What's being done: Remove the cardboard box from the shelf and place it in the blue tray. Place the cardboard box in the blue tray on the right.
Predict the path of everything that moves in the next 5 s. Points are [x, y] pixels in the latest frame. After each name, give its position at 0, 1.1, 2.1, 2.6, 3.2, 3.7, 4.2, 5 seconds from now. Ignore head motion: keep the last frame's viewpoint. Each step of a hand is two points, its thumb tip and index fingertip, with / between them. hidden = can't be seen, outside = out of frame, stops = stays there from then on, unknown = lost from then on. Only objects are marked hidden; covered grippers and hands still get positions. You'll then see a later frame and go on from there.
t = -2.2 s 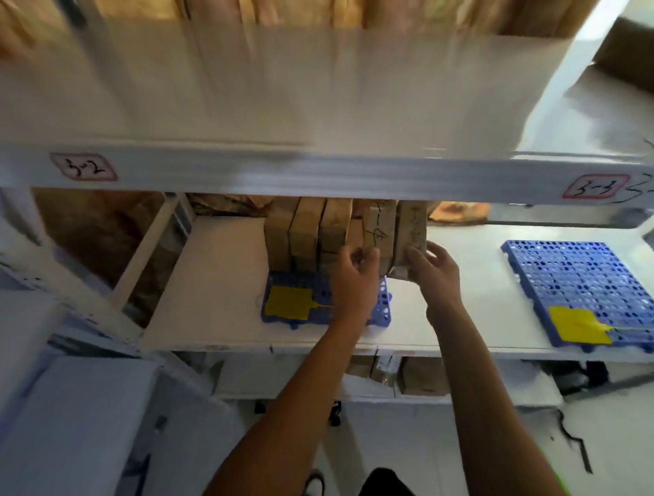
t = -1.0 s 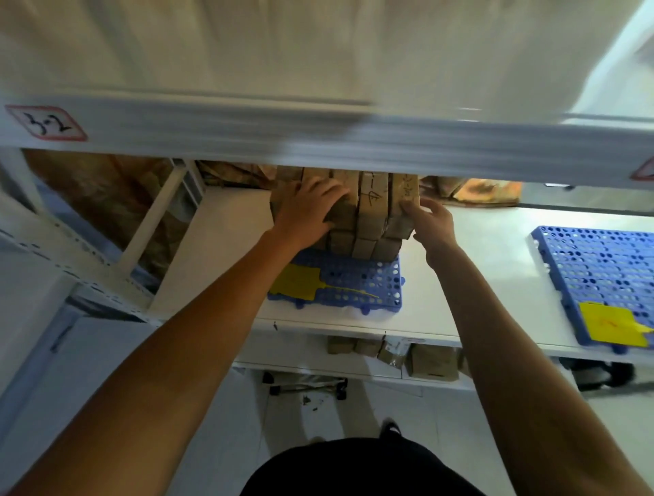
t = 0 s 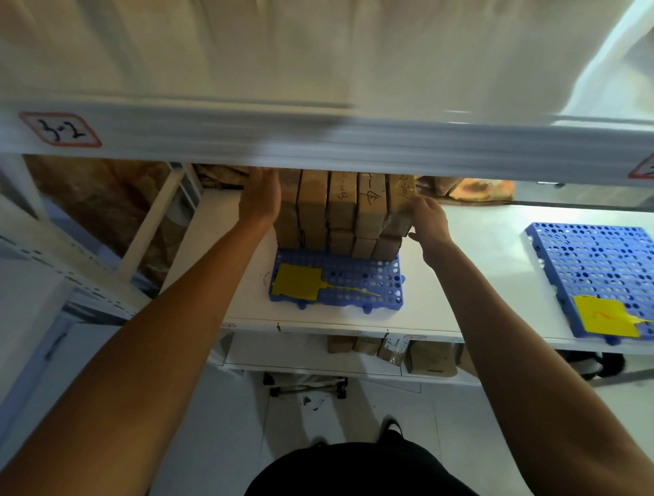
small plain-edged cardboard box: hidden outside outside outside outside outside [587, 236] [583, 239]
small taped cardboard box: hidden outside outside hidden outside outside [631, 236] [649, 243]
left hand: [273, 170]/[282, 179] outside outside outside outside outside [597, 253]/[579, 247] outside
right hand: [413, 197]/[406, 198] outside outside outside outside outside [631, 251]/[617, 247] outside

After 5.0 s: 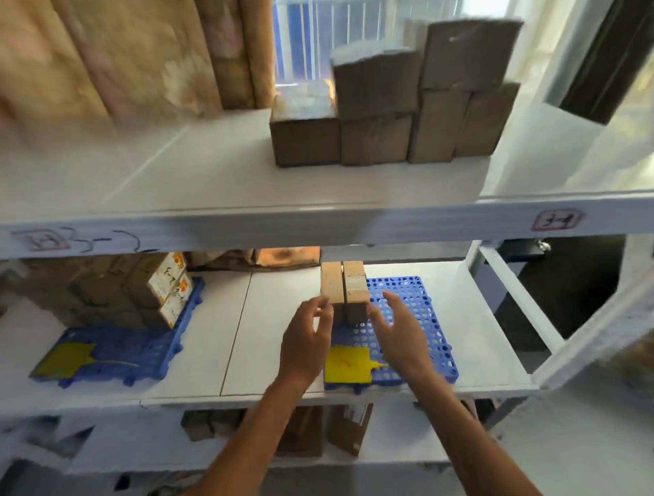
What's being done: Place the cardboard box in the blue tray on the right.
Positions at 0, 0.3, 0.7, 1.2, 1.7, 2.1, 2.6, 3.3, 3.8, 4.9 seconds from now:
small cardboard box with handwriting: [305, 128] [305, 128] [305, 128] [281, 105] [241, 47] [316, 234] [382, 376] [395, 299] [389, 291] [384, 274]
small taped cardboard box: [375, 80] [375, 80] [375, 80] [328, 37] outside [418, 221] [437, 380] [421, 297] [413, 289] [413, 293]
left hand: [328, 305]/[332, 296] [365, 370]/[376, 344] [317, 136]/[287, 60] [266, 72]/[251, 94] [200, 71]/[204, 40] [290, 322]/[256, 246] [390, 432]/[376, 390] [403, 321]/[385, 313] [409, 334]/[400, 314] [403, 278]/[392, 269]
right hand: [369, 305]/[382, 291] [398, 349]/[393, 314] [339, 93]/outside [337, 59]/[368, 36] [310, 48]/[333, 23] [428, 302]/[447, 253] [452, 403]/[450, 378] [432, 302]/[425, 302] [428, 295]/[423, 294] [427, 270]/[433, 259]

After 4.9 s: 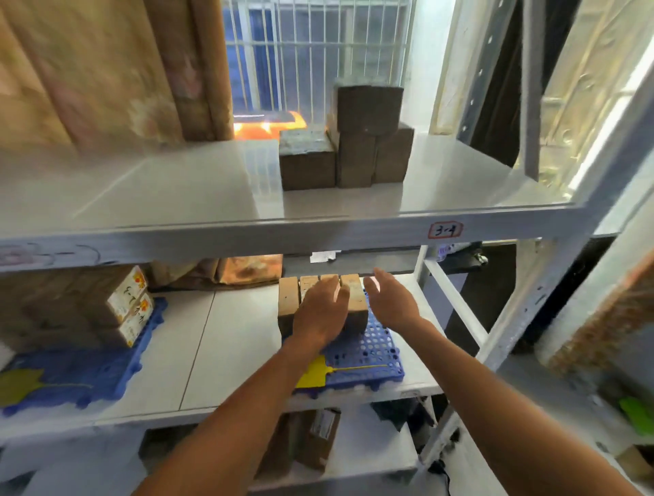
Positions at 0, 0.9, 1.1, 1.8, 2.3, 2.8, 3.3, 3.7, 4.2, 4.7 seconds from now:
small cardboard box with handwriting: [329, 283] [329, 299] stops
small cardboard box with white label: [307, 160] [307, 160] [306, 152] [265, 123] [281, 126] [295, 121] [282, 323] [283, 313] [291, 299] [290, 287]
small brown cardboard box: [367, 107] [367, 107] [358, 94] [312, 93] [339, 112] [352, 116] [320, 320] [307, 307] [314, 296] [313, 285]
left hand: [345, 286]/[338, 279] [338, 171]/[322, 127] [332, 155]/[312, 144] [239, 128]/[248, 128] [302, 166]/[242, 119] [305, 176]/[264, 121] [289, 380]/[275, 349] [268, 322]/[275, 328] [281, 286]/[283, 290] [269, 282]/[276, 288]
right hand: [367, 279]/[375, 270] [323, 115]/[394, 42] [329, 101]/[364, 83] [305, 162]/[346, 128] [325, 145]/[339, 127] [352, 158]/[348, 139] [332, 353]/[339, 310] [319, 315]/[311, 307] [321, 281]/[320, 288] [335, 280]/[328, 300]

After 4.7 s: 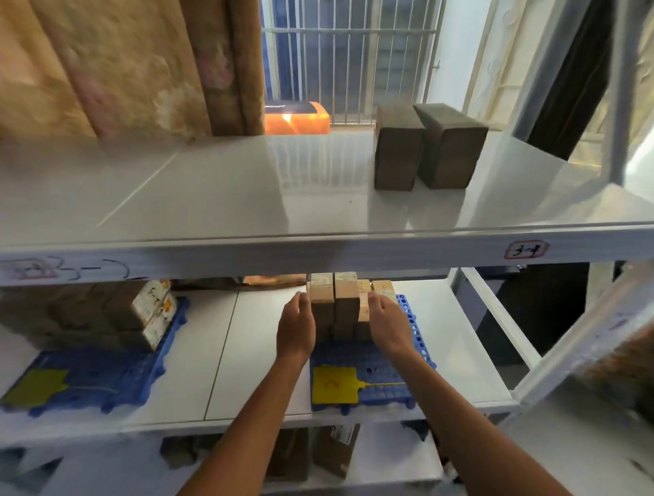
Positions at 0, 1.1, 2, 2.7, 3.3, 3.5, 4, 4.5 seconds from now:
small cardboard box with handwritten numbers: [398, 147] [398, 147] [412, 141] [430, 386] [393, 303] [385, 297] stops
small plain cardboard box: [450, 145] [450, 145] [480, 131] [515, 412] [428, 305] [416, 295] [399, 293] [412, 301]
left hand: [302, 293]/[308, 298] [390, 139]/[373, 122] [399, 149]/[392, 145] [431, 458]/[417, 418] [392, 327]/[388, 319] [387, 314]/[377, 303] [306, 302]/[298, 290] [288, 314]/[287, 310]
right hand: [373, 292]/[364, 313] [483, 144]/[520, 116] [482, 147]/[481, 134] [470, 447]/[503, 395] [400, 326]/[430, 306] [393, 309]/[420, 292] [386, 297]/[403, 290] [439, 295]/[429, 295]

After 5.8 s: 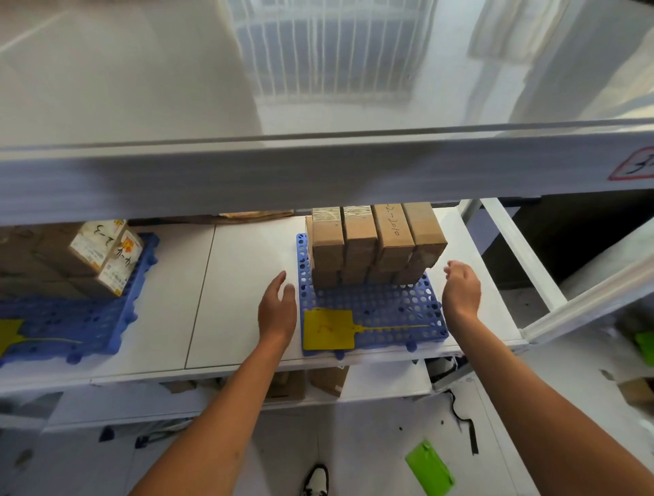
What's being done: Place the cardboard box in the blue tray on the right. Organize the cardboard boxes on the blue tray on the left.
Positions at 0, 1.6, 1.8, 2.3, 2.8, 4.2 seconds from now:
small cardboard box with white and orange label: [84, 248] [84, 248] [84, 248] [84, 248] [73, 241] [126, 237]
blue perforated tray with yellow tag: [56, 321] [56, 321] [56, 321] [56, 321] [56, 321] [62, 333]
left hand: [288, 284]/[285, 273] [190, 331]/[184, 314] [133, 325]/[133, 308] outside outside outside
right hand: [456, 264]/[444, 264] [387, 318]/[391, 319] [317, 322]/[332, 311] [122, 296]/[153, 290] [60, 233]/[66, 237] [134, 328]/[129, 327]

